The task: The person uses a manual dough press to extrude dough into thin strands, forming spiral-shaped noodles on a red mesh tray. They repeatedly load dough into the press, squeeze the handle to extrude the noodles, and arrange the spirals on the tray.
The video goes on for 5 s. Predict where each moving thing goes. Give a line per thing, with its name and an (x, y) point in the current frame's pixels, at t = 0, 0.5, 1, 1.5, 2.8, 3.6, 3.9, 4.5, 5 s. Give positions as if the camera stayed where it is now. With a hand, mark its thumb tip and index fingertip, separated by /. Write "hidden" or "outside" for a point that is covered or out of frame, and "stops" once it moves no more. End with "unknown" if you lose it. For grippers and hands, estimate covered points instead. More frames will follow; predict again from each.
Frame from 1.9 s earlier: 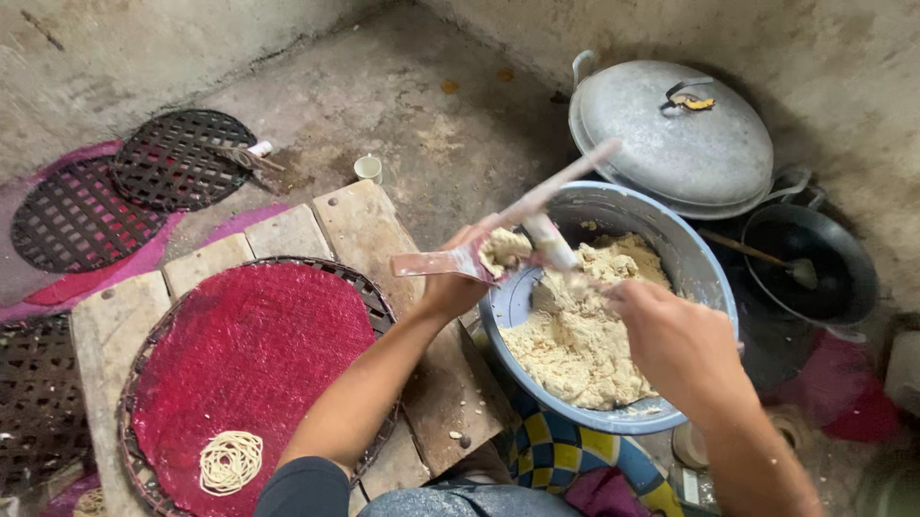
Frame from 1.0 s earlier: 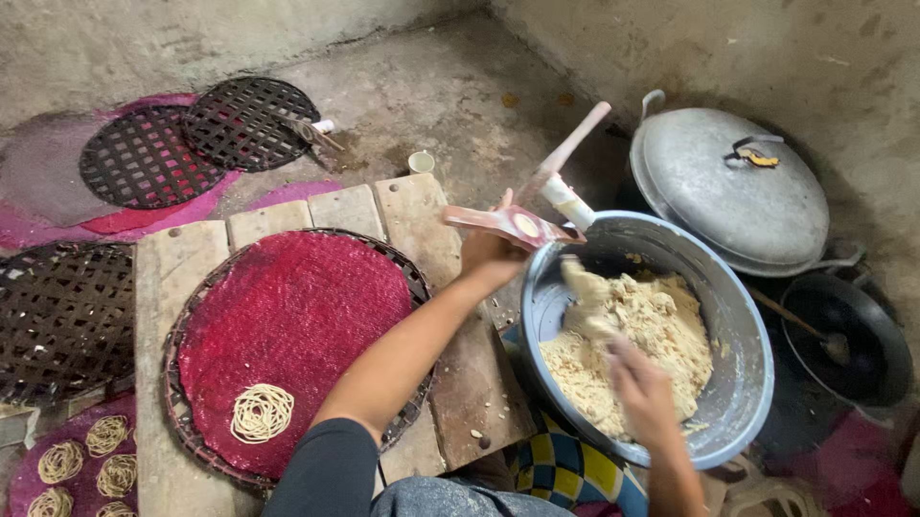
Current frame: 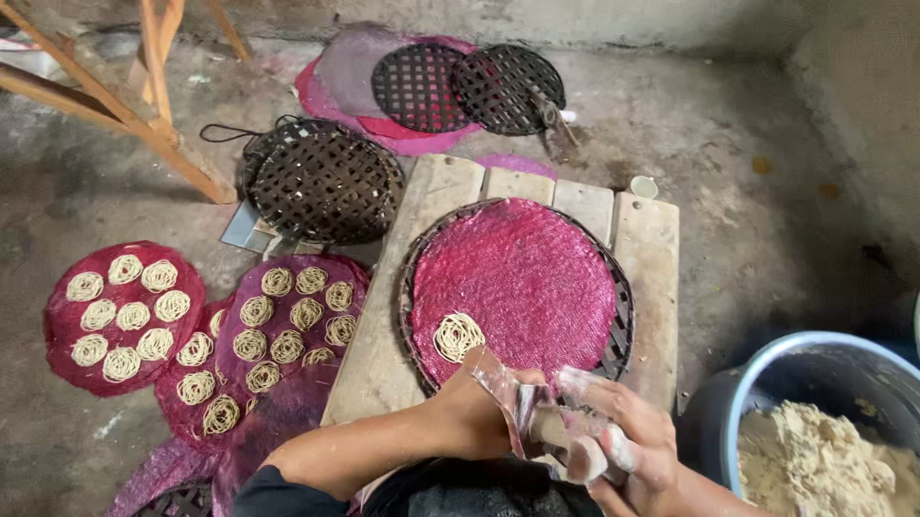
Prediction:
wooden dough press: (553, 428) (590, 365) (617, 351) (519, 371) (518, 316) (583, 296) (610, 315) (654, 319) (676, 326)
noodle dough spiral: hidden hidden hidden hidden (465, 344) (475, 345) (479, 347) (482, 336) hidden
left hand: (533, 440)/(532, 409) (499, 306)/(521, 276) (414, 274)/(412, 255) (408, 296)/(459, 255) (417, 251)/(435, 249) (487, 365)/(472, 310) (477, 345)/(490, 335) (473, 343)/(487, 322) (446, 364)/(477, 353)
right hand: (565, 468)/(604, 428) (619, 480)/(579, 403) (626, 455)/(586, 378) (597, 384)/(539, 415) (566, 336)/(582, 381) (626, 340)/(602, 337) (660, 376)/(613, 336) (700, 396)/(631, 360) (717, 396)/(637, 354)

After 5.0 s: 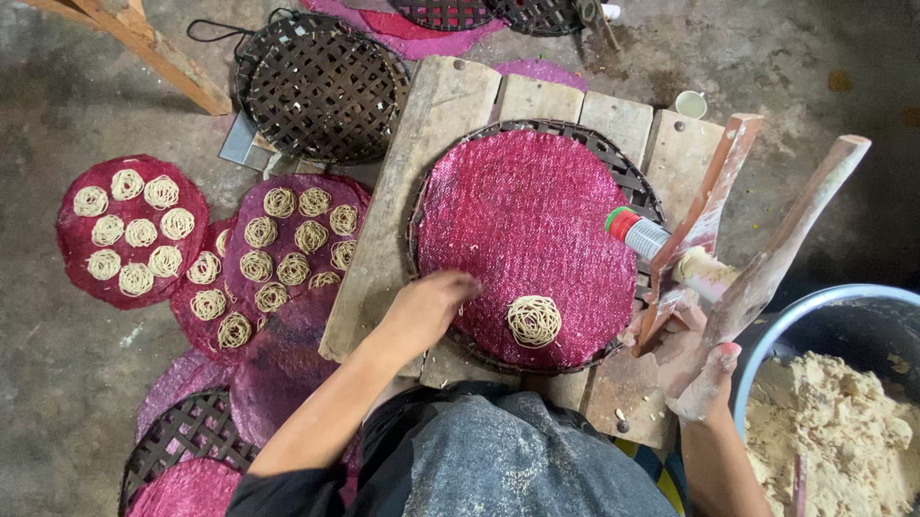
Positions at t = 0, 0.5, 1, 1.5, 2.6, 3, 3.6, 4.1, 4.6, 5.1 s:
wooden dough press: (704, 273) (722, 280) (771, 309) outside (516, 267) (509, 269) (531, 248) (510, 250) (476, 211) (480, 201)
left hand: (446, 299)/(479, 289) (478, 255)/(489, 242) (468, 292)/(489, 284) (783, 368)/(832, 358) (392, 192)/(425, 199) (373, 189)/(412, 201) (472, 217)/(493, 228) (365, 174)/(431, 155) (339, 144)/(386, 161) (349, 134)/(392, 153)
right hand: (738, 355)/(654, 300) (751, 364)/(660, 308) (791, 397)/(699, 324) outside/(907, 470) (569, 280)/(599, 335) (557, 282)/(573, 331) (567, 269)/(566, 278) (561, 257)/(545, 268) (520, 217)/(547, 262) (523, 207)/(555, 252)

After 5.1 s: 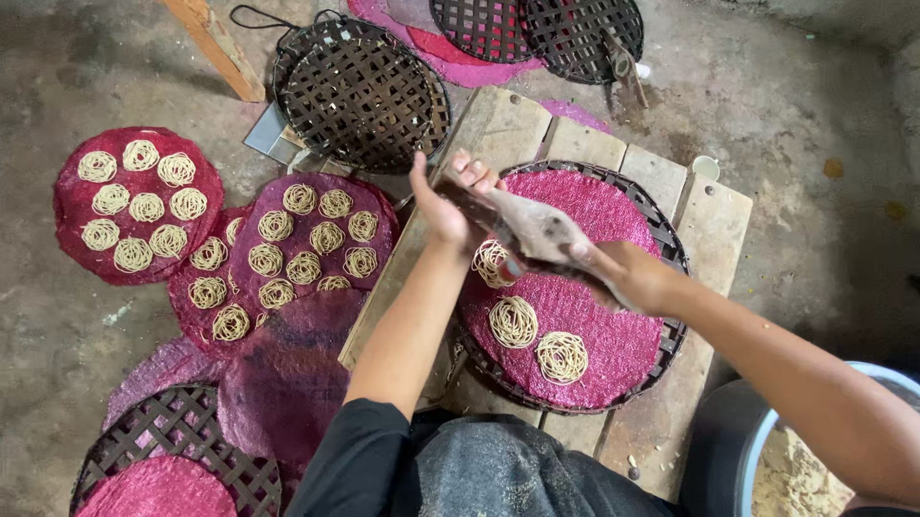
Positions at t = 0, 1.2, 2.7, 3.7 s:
wooden dough press: (535, 233) (570, 192) (578, 162) (711, 244)
left hand: (415, 147)/(458, 173) (453, 84)/(499, 113) (530, 111)/(562, 157) (496, 191)/(482, 177)
right hand: (576, 246)/(597, 293) (610, 207)/(606, 252) (611, 184)/(600, 194) (756, 293)/(687, 296)

